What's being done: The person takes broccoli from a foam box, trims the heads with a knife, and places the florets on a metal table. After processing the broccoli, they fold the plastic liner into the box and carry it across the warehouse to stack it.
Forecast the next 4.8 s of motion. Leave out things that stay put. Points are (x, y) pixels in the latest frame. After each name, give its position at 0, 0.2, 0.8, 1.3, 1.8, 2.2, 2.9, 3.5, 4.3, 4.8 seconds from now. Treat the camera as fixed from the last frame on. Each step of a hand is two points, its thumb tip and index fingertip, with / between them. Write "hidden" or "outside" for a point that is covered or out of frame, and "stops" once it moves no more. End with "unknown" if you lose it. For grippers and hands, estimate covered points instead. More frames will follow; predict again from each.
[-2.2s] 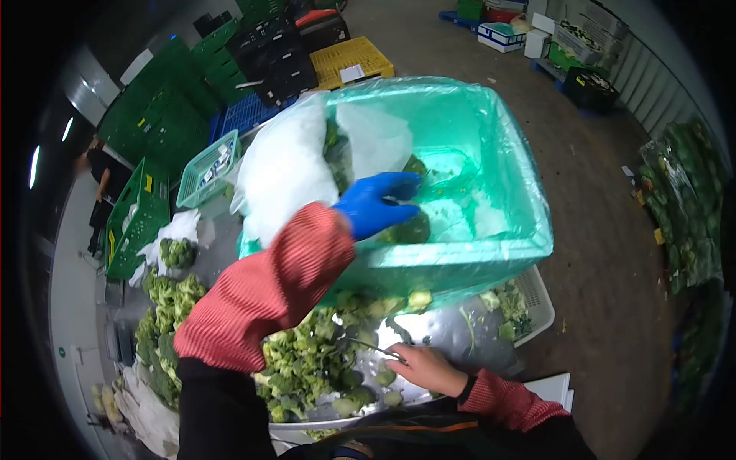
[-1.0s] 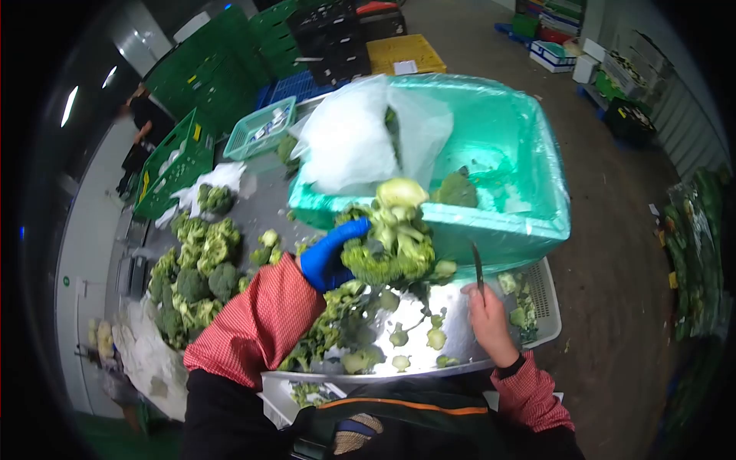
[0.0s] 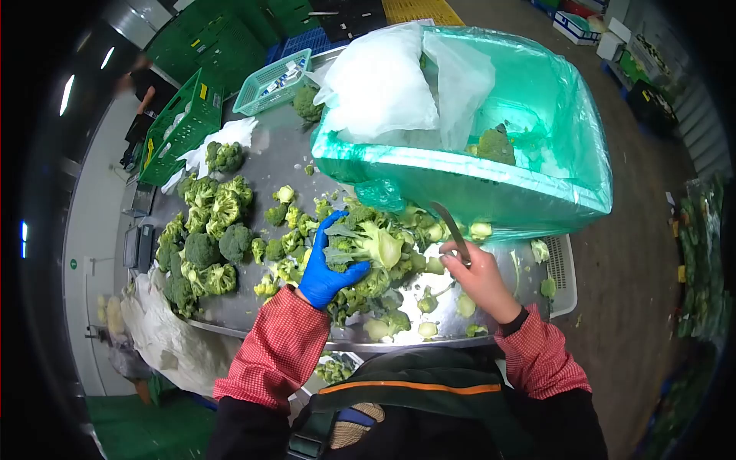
curved knife: (453, 232) (433, 229) (421, 231) (395, 248) (395, 240) (416, 231) (401, 266) (427, 237) (396, 290) (428, 241)
leafy broccoli head: (363, 248) (374, 246) (381, 256) (365, 262) (377, 265) (374, 256) (351, 267) (364, 293) (366, 302) (364, 292)
left hand: (368, 268)/(343, 213) (366, 264)/(351, 222) (358, 280)/(341, 227) (385, 290)/(341, 230) (346, 261)/(362, 243) (389, 293)/(350, 231) (335, 287)/(333, 241) (321, 294)/(349, 264) (340, 297)/(350, 275) (346, 311)/(358, 264)
right hand: (446, 261)/(448, 254) (421, 266)/(423, 261) (412, 262)/(413, 242) (403, 271)/(415, 272) (394, 272)/(400, 242) (407, 243)/(405, 259) (431, 273)/(439, 265) (443, 247)/(447, 244) (426, 279)/(429, 276) (434, 252)/(437, 241)

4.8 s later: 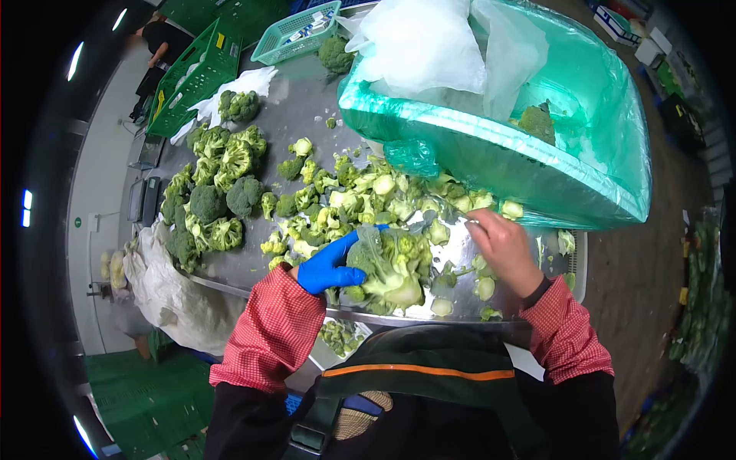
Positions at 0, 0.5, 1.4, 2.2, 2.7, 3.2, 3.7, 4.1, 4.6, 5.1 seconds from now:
curved knife: (462, 215) (392, 294) (378, 215) (421, 259) (426, 257) (424, 263) (404, 215) (426, 218) (409, 219) (454, 230)
leafy broccoli head: (389, 267) (370, 244) (356, 243) (383, 242) (389, 238) (386, 236) (399, 250) (400, 251) (400, 251) (420, 256)
left hand: (366, 286)/(383, 232) (368, 277)/(346, 210) (357, 271)/(338, 217) (386, 263)/(365, 218) (395, 259)/(368, 215) (395, 261)/(369, 216) (409, 276)/(381, 226) (408, 278)/(386, 227) (407, 278)/(387, 224) (420, 280)/(408, 229)
right hand: (467, 229)/(472, 217) (402, 305)/(404, 289) (380, 249)/(392, 243) (450, 263)/(458, 262) (449, 260)/(454, 257) (428, 282)/(431, 299) (399, 253)/(416, 228) (413, 254)/(420, 239) (408, 254)/(415, 238) (431, 264)/(438, 253)

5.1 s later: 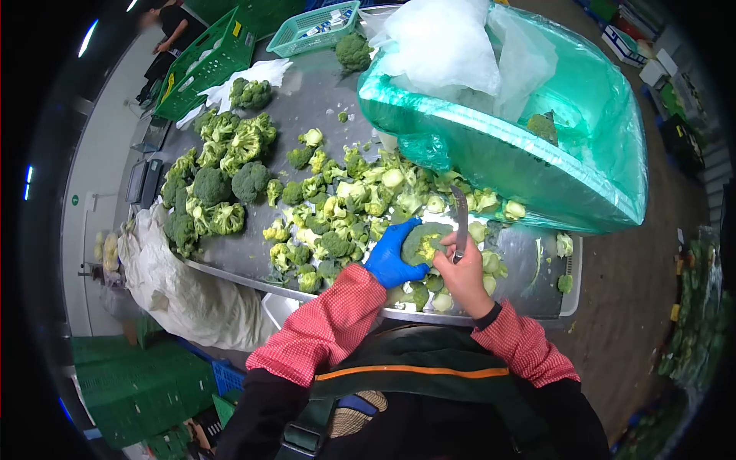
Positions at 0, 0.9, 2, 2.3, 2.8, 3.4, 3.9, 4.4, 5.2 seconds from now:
curved knife: (461, 222) (464, 256) (421, 239) (417, 233) (384, 227) (424, 249) (454, 234) (388, 191) (416, 213)
leafy broccoli head: (427, 246) (441, 270) (373, 236) (366, 238) (384, 247) (376, 243) (369, 255) (350, 239) (189, 181)
left hand: (426, 270)/(415, 220) (432, 269)/(432, 230) (352, 243)/(350, 195) (347, 245)/(342, 198) (377, 259)/(376, 210) (364, 252)/(361, 205) (349, 264)/(354, 217) (312, 242)/(345, 223) (169, 188)/(196, 193)
right hand: (438, 253)/(445, 244) (455, 282)/(462, 273) (461, 249)/(468, 247) (448, 232)/(451, 232) (413, 236)/(412, 208) (457, 260)/(466, 255) (463, 237)/(472, 237) (387, 222)/(371, 223) (413, 244)/(412, 250)

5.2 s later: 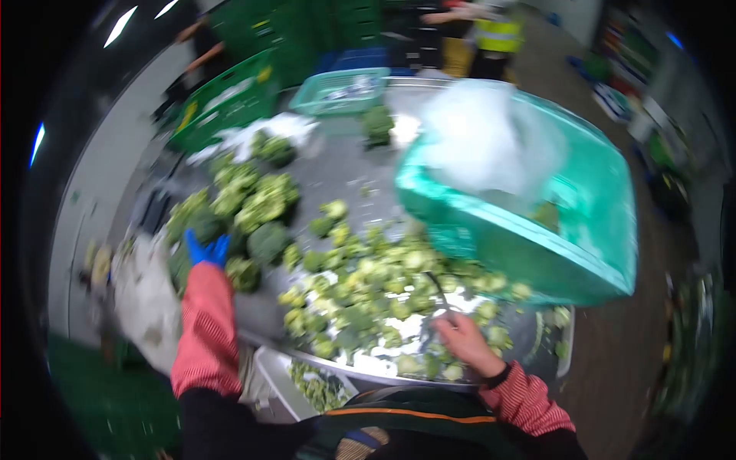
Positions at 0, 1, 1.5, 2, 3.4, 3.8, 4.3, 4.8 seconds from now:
curved knife: (442, 297) (561, 309) (571, 297) (496, 283) (420, 330) (421, 306) (473, 312) (547, 313)
leafy broccoli head: (206, 227) (228, 236) stops
broccoli head: (546, 215) (553, 227) (523, 205) (432, 302) (385, 292) (300, 254) (281, 195) (281, 195)
left hand: (187, 230)/(212, 240) (558, 236)/(569, 220) (528, 169)/(544, 187) (437, 306)/(441, 293) (369, 310)/(390, 287) (291, 267)/(286, 245) (268, 169)/(274, 158) (530, 230)/(551, 215)
right hand: (438, 324)/(435, 329) (553, 325)/(549, 326) (550, 314)/(555, 298) (488, 315)/(488, 298) (428, 341)/(443, 326) (415, 338)/(419, 333) (469, 334)/(467, 332) (541, 330)/(540, 324)

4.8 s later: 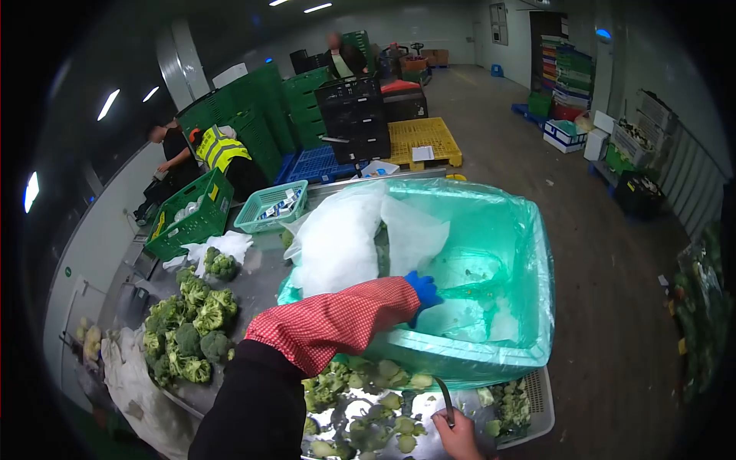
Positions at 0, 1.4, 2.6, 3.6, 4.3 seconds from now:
curved knife: (446, 400) (462, 389) (463, 400) (346, 402) (374, 387)
broccoli head: hidden (420, 262) (442, 267) (336, 408) (331, 398)
left hand: (413, 323)/(441, 301) (410, 274)/(408, 263) (443, 266)/(443, 238) (325, 402)/(339, 393) (318, 401)/(330, 380)
right hand: (439, 417)/(441, 411) (458, 396)/(459, 395) (455, 416)/(456, 418) (373, 421)/(375, 419) (366, 408)/(375, 400)

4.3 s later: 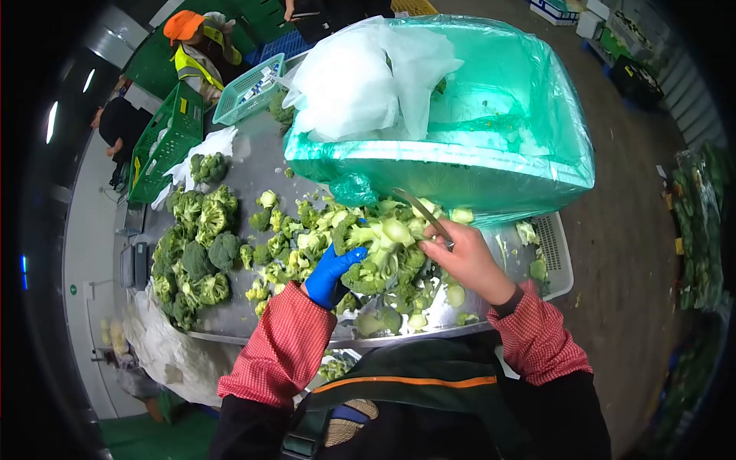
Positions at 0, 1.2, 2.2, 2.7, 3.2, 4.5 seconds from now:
curved knife: (428, 217) (398, 261) (363, 261) (432, 251) (501, 228) (479, 208)
broccoli head: (377, 247) (342, 249) (184, 254) hidden hidden hidden
thin white wrapping sheet: (423, 69) (423, 69) (423, 69) (423, 69) (404, 63) (440, 96)
left hand: (365, 252)/(369, 226) (347, 275)/(320, 224) (166, 261)/(182, 254) (356, 91)/(370, 84) (446, 81)/(437, 73) (346, 190)/(377, 188)
right hand: (424, 245)/(431, 235) (434, 269)/(439, 264) (368, 282)/(372, 274) (433, 263)/(435, 257) (500, 232)/(504, 236) (472, 239)/(465, 235)

